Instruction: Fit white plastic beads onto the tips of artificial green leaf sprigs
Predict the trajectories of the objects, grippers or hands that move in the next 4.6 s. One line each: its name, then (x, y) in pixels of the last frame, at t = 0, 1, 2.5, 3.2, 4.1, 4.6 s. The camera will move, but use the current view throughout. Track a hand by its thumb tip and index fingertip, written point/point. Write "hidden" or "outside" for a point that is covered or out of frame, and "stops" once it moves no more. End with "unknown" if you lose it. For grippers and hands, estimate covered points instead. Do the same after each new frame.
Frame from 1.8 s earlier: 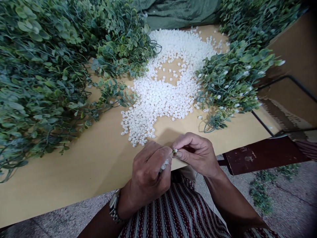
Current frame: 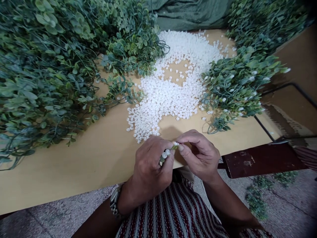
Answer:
green leaf sprig: (131, 95) (131, 95) (131, 95) (131, 95) (131, 95) (122, 93)
white plastic bead: (176, 144) (177, 147) (179, 151) (175, 144) hidden hidden
left hand: (171, 149)/(176, 152) (172, 151)/(175, 154) (175, 150)/(179, 151) (175, 143)/(175, 144) (127, 144)/(134, 140) (122, 146)/(129, 148)
right hand: (178, 147)/(177, 143) (180, 152)/(176, 153) (178, 153)/(177, 151) (165, 158)/(162, 151) unknown

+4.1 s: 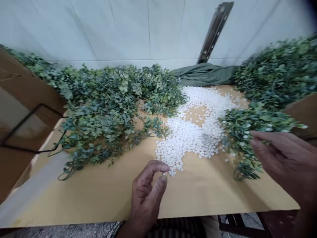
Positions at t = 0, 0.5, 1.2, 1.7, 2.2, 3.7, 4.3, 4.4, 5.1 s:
green leaf sprig: (160, 130) (154, 127) (158, 126) (173, 176) (157, 182) (176, 180) (180, 181) stops
left hand: (165, 174)/(171, 172) (161, 175)/(166, 178) (158, 171)/(164, 171) (179, 190)/(176, 170) (170, 180)/(164, 179) (190, 182)/(190, 182) (193, 186)/(192, 190) (193, 186)/(192, 191) (192, 186)/(193, 196)

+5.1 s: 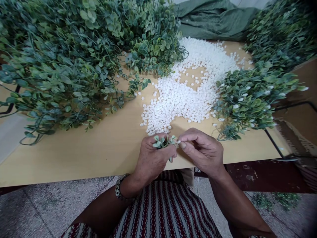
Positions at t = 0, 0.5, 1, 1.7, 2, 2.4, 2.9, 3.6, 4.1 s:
green leaf sprig: (165, 142) (167, 144) (168, 144) (173, 147) (169, 150) (150, 144) (158, 147) (163, 149) (163, 150)
white plastic bead: (179, 141) (180, 144) (180, 144) (183, 152) (185, 156) (167, 147) (175, 152) (182, 155) (178, 153)
white plastic bead: hidden hidden hidden hidden hidden hidden (173, 139) (181, 141) (178, 142)
left hand: (176, 146)/(175, 154) (175, 150)/(177, 159) (177, 147)/(177, 157) (186, 150)/(179, 148) (179, 146)/(178, 149) (163, 138)/(158, 140) (170, 145)/(167, 141) (172, 144)/(173, 149) (169, 146)/(170, 152)
right hand: (180, 143)/(178, 144) (183, 146)/(179, 146) (182, 149)/(178, 148) (187, 143)/(185, 142) (182, 144)/(182, 150) (176, 127)/(170, 131) (176, 139)/(177, 142) (182, 142)/(182, 145) (180, 144)/(180, 147)

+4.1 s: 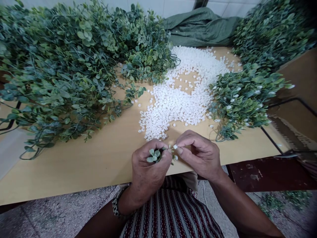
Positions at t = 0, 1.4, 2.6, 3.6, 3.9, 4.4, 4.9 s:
green leaf sprig: (161, 155) (163, 154) (164, 154) (175, 162) (167, 158) (164, 154) (166, 155)
white plastic bead: (176, 157) hidden hidden (188, 172) hidden hidden hidden
left hand: (167, 151)/(168, 157) (166, 150)/(169, 158) (169, 149)/(172, 156) (181, 156)/(180, 160) (173, 151)/(172, 154) (167, 148)/(168, 147) (170, 148)/(172, 150)
right hand: (177, 148)/(177, 151) (176, 149)/(173, 150) (177, 150)/(174, 153) (184, 152)/(183, 158) (180, 134)/(176, 135) (180, 127)/(176, 130) (180, 131)/(180, 135)

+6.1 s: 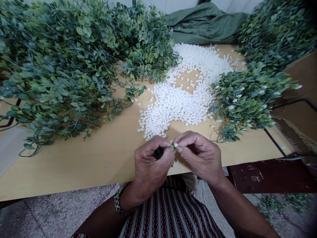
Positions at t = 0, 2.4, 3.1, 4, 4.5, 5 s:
forked green leaf sprig: (134, 91) (134, 91) (134, 91) (134, 91) (131, 81) (143, 123)
left hand: (172, 149)/(176, 155) (141, 144)/(147, 138) (154, 148)/(161, 140) (140, 147)/(148, 143) (135, 147)/(144, 141) (135, 133)/(121, 99)

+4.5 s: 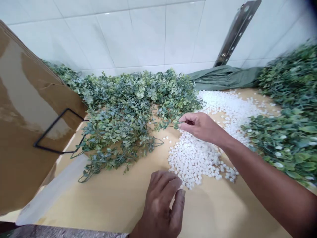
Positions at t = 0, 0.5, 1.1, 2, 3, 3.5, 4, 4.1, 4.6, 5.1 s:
forked green leaf sprig: (169, 124) (191, 171) (200, 195) (206, 211) (213, 214) (220, 218) (217, 213) (216, 212) (214, 211) (209, 206)
left hand: (178, 192)/(188, 188) (192, 185)/(174, 149) (194, 195)/(191, 184) (217, 216)/(221, 211) (219, 215)/(209, 214) (224, 220)/(224, 221) (207, 192)/(208, 196) (207, 191)/(207, 194) (230, 213)/(222, 206) (213, 200)/(206, 200)
right hand: (178, 126)/(181, 130) (208, 184)/(202, 186) (218, 207)/(216, 205) (215, 219)/(206, 223) (222, 224)/(225, 220) (230, 216)/(229, 216) (228, 210)/(226, 210) (226, 209)/(224, 209) (224, 210)/(221, 205) (232, 216)/(227, 191)

